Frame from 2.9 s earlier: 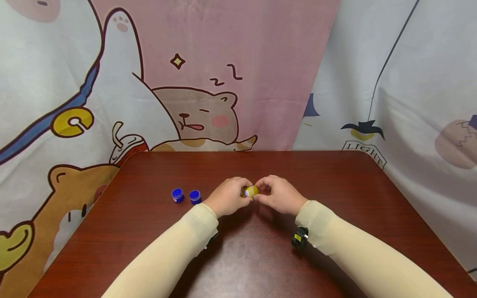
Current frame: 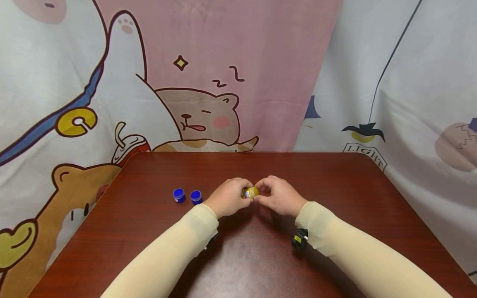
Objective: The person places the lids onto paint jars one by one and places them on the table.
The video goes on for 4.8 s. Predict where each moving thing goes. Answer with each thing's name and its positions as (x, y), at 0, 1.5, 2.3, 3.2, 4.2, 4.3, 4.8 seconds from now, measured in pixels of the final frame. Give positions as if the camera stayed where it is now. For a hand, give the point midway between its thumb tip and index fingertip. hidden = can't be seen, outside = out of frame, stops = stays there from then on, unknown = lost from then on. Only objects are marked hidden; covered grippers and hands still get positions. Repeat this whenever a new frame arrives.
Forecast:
small yellow paint jar: (247, 193) (246, 193) (247, 193) (247, 193) (245, 195) (245, 195) (234, 194)
yellow paint jar lid: (256, 191) (254, 192) (255, 192) (255, 191) (253, 192) (253, 192) (238, 192)
left hand: (255, 196) (254, 196) (254, 196) (254, 196) (254, 197) (253, 197) (241, 197)
right hand: (257, 196) (257, 197) (257, 196) (256, 197) (255, 198) (255, 197) (266, 184)

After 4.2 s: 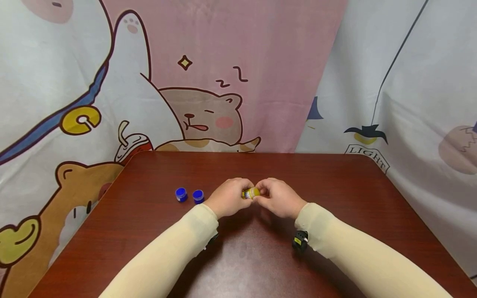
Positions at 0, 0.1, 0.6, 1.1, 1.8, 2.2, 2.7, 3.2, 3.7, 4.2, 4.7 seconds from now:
small yellow paint jar: (247, 195) (247, 195) (237, 193) (200, 200) (174, 209) (176, 212) stops
yellow paint jar lid: (256, 192) (255, 192) (240, 192) (201, 197) (176, 206) stops
left hand: (256, 197) (255, 197) (243, 197) (206, 203) (180, 211) (180, 214) (182, 210) (208, 183) (241, 186) (247, 190) (249, 197)
right hand: (258, 198) (257, 197) (269, 184) (300, 176) (312, 177) stops

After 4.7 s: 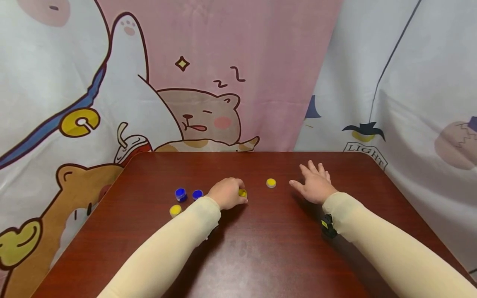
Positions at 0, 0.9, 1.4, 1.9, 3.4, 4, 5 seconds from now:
yellow paint jar lid: (271, 183) (271, 184) hidden hidden hidden (266, 185) (253, 191)
right hand: (299, 174) (278, 188) (273, 185) (275, 186) (276, 189) (269, 187) (255, 194)

